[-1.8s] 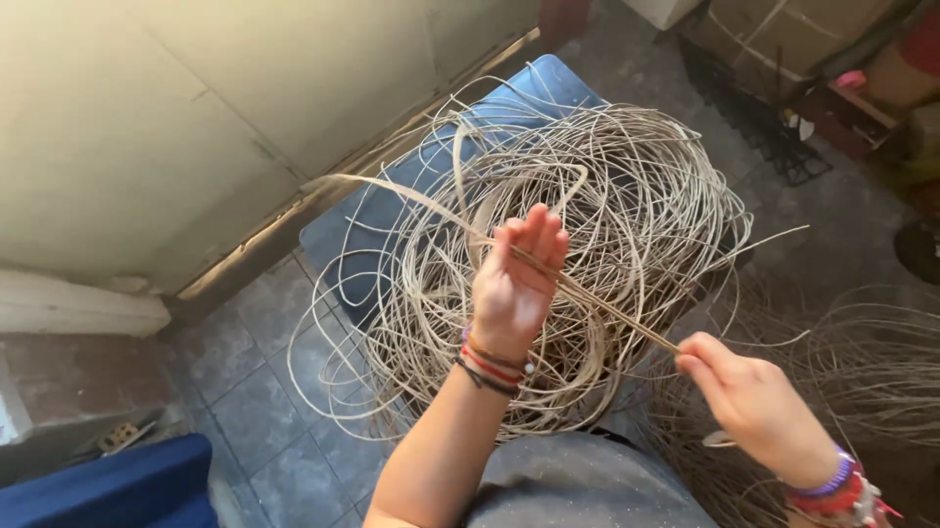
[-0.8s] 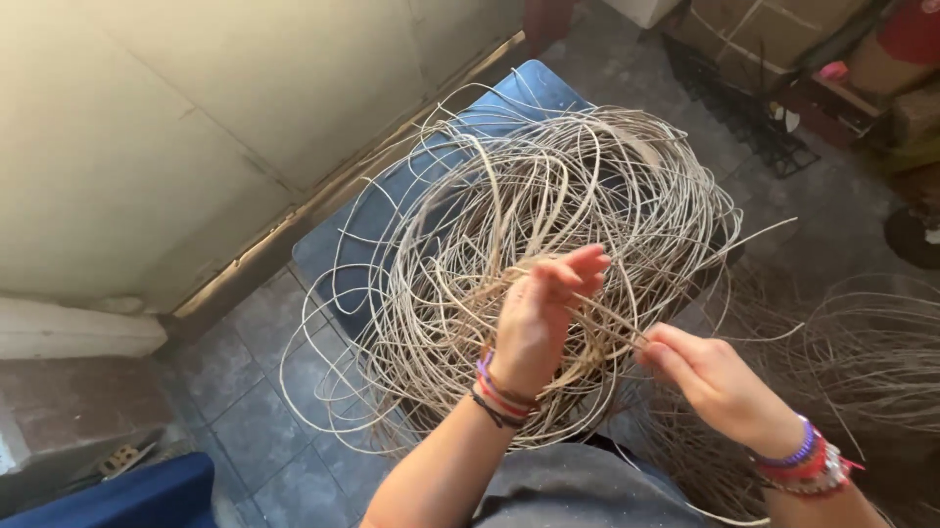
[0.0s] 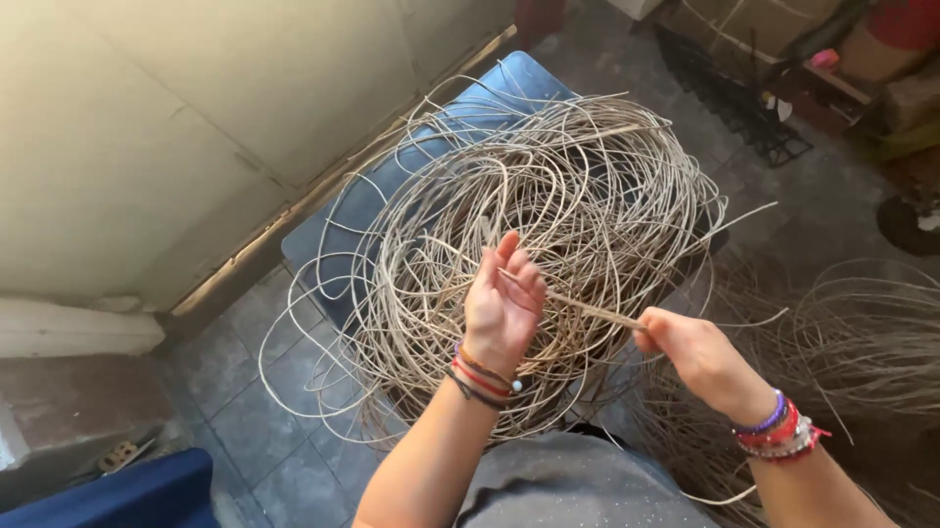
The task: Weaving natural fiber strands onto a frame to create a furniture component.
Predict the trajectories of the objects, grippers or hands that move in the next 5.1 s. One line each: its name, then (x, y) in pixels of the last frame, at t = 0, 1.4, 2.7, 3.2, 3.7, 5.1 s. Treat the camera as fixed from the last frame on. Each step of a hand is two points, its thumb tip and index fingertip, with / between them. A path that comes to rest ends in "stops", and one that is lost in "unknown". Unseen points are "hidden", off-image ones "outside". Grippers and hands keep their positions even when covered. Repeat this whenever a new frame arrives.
tan fiber strand: (580, 307) (626, 293) (663, 265) (671, 295) (671, 300) outside
left hand: (484, 247)/(512, 235) (597, 300)/(625, 334) (586, 282)/(572, 297) (649, 329)/(631, 300) (625, 291)/(617, 286) outside
right hand: (643, 317)/(645, 355) (665, 297)/(655, 302) (759, 267)/(752, 273) (719, 298)/(711, 306) (735, 326)/(712, 317) outside

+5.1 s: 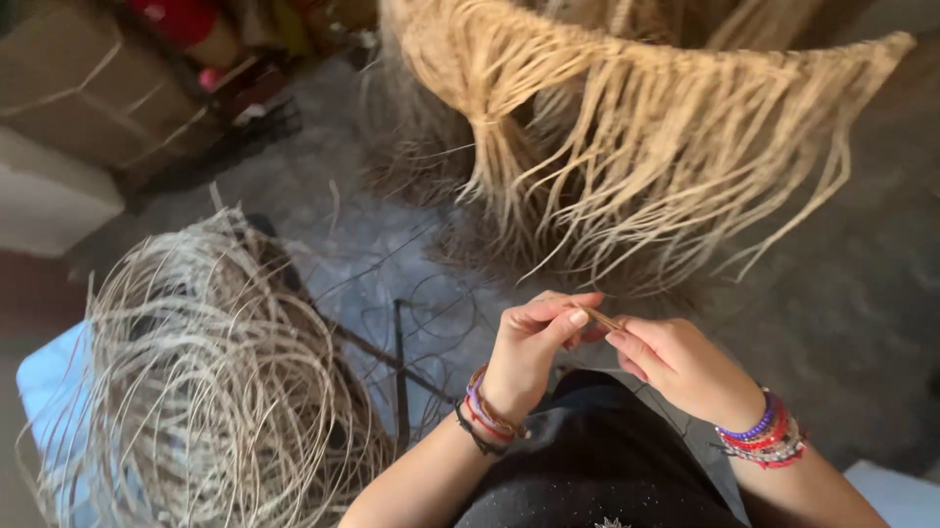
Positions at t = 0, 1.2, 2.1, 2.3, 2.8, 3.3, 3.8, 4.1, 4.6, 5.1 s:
tan fiber strand: (599, 317) (901, 317) (884, 255) (847, 210) (852, 167) (878, 166) (888, 154) (867, 138) (870, 148) (869, 161)
left hand: (590, 316)/(593, 300) (901, 333)/(858, 336) (922, 278)/(883, 204) (741, 262)/(744, 257) (756, 239)/(765, 212) (851, 194)/(830, 194) (887, 150)/(876, 165) (852, 140)/(849, 160) (854, 145)/(846, 163) (861, 146)/(853, 160)
right hand: (613, 329)/(632, 368) (923, 319)/(934, 338) (888, 260)/(886, 264) outside outside/(939, 143) (936, 141)/(908, 149) (915, 144)/(903, 151) (907, 129)/(901, 134) (914, 137)/(876, 141) (900, 161)/(891, 166)

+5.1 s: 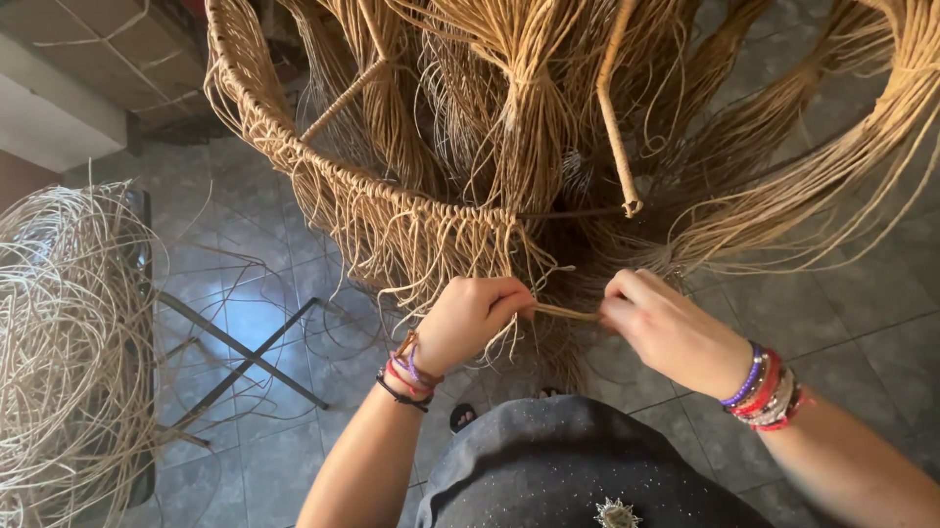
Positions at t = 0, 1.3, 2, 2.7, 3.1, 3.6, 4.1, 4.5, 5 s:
tan fiber strand: (566, 312) (578, 239) (578, 224) (581, 243) (570, 246) (575, 253) (573, 266) (561, 276) (557, 264)
left hand: (530, 297)/(533, 307) (572, 301)/(570, 313) (525, 223)/(524, 210) (557, 237)/(571, 200) (548, 235)/(568, 211) (531, 258)/(544, 237) (499, 279)/(517, 260) (566, 287)/(572, 248) (521, 229)/(553, 258)
right hand: (611, 321)/(610, 323) (586, 288)/(578, 269) (610, 258)/(602, 252) (592, 267)/(579, 276) (579, 293)/(568, 289) (582, 297)/(569, 288) (590, 298)/(573, 286) (567, 287)/(553, 290) (572, 282)/(571, 269)

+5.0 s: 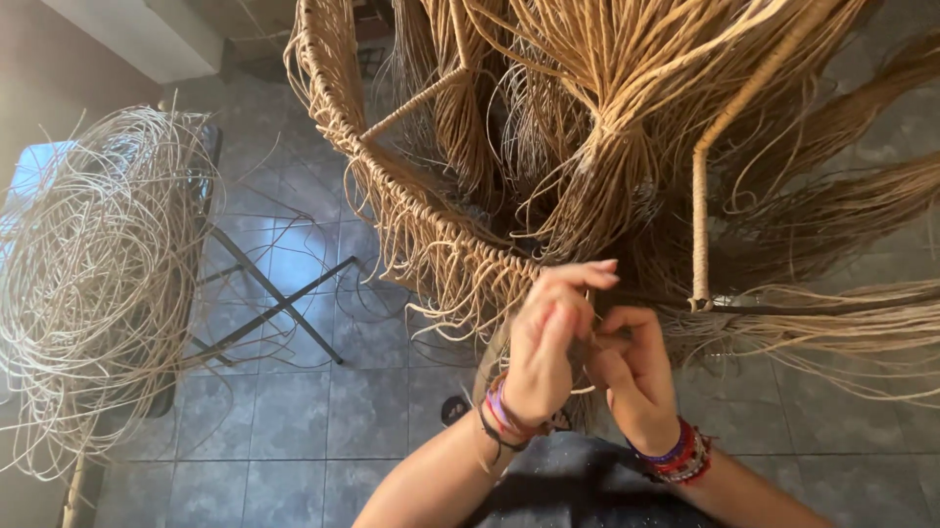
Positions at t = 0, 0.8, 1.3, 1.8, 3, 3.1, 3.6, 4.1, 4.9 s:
tan fiber strand: (590, 334) (586, 311) (577, 313) (562, 307) hidden hidden hidden hidden hidden
tan fiber strand: hidden hidden hidden hidden hidden hidden hidden (48, 228) (37, 208)
left hand: (559, 298)/(586, 335) (540, 189)/(572, 199) (508, 318)/(525, 355) (521, 346)/(543, 364) (85, 410)/(98, 398) (68, 398)/(84, 388) (35, 298)/(27, 282) (15, 276)/(59, 235) (152, 239)/(125, 204)
right hand: (602, 350)/(606, 337) (602, 356)/(582, 343) (600, 359)/(600, 323) (581, 304)/(605, 297) (159, 427)/(141, 408) (148, 407)/(129, 390) (115, 277)/(95, 275) (81, 285)/(91, 276) (59, 215)/(51, 215)

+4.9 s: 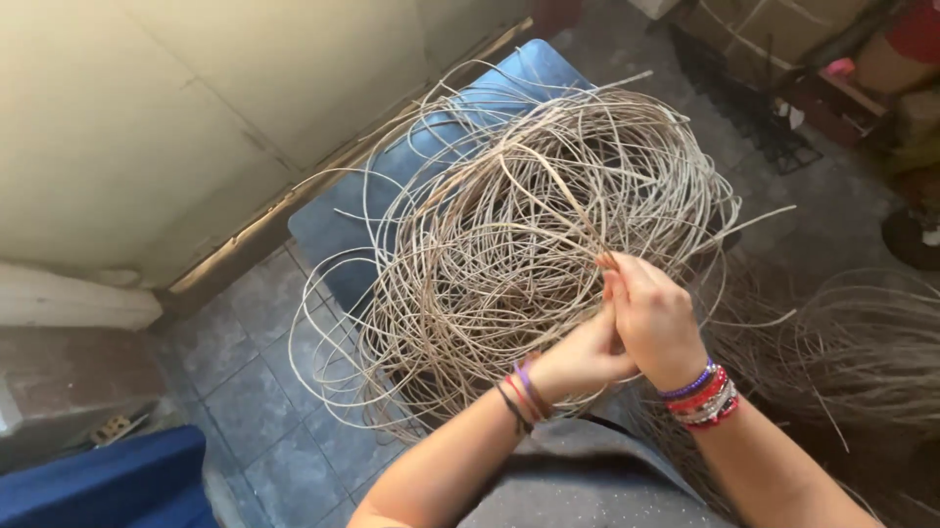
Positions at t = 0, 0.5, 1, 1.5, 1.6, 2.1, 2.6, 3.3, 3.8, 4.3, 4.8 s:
tan fiber strand: (580, 217) (582, 246) (626, 278) (620, 283) (621, 297) (614, 271) (626, 274) (606, 277) (634, 307) (650, 379) outside
left hand: (642, 360)/(645, 286) (644, 322)/(615, 244) (589, 237)/(611, 253) (551, 228)/(557, 214) (596, 254)/(605, 237) (600, 251)/(619, 274) (616, 247)/(633, 259) (554, 208)/(572, 213) (590, 254)/(623, 255) (587, 276)/(607, 298) outside
right hand: (611, 273)/(600, 260) (616, 303)/(616, 303) (668, 346)/(669, 339) (673, 334)/(653, 338) (636, 329)/(624, 324) (641, 338)/(623, 327) (631, 314)/(615, 314) (666, 337)/(643, 350) (671, 350)/(654, 383) (688, 430)/(665, 453) outside

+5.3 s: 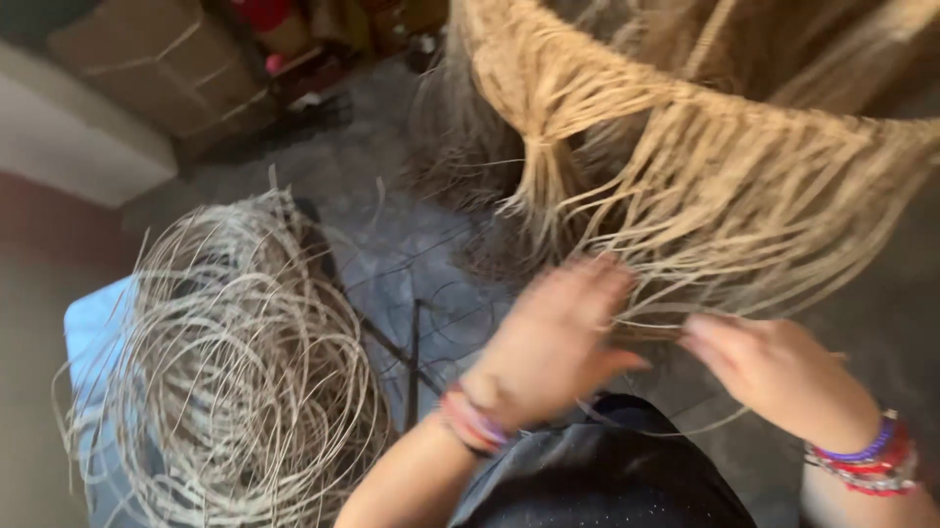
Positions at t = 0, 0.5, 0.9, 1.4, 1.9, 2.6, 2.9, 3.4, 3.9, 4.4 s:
tan fiber strand: (646, 331) (732, 319) (919, 278) outside outside (913, 200) outside (875, 134) (931, 152) outside
left hand: (641, 366)/(629, 272) (856, 383)/(879, 283) (877, 315)/(858, 250) outside (909, 193)/(892, 199) (863, 202)/(849, 212) outside outside/(902, 128) (908, 189)/(892, 178) outside
right hand: (691, 352)/(698, 353) (874, 365)/(893, 376) outside outside outside outside outside (932, 129)/(937, 131) outside outside

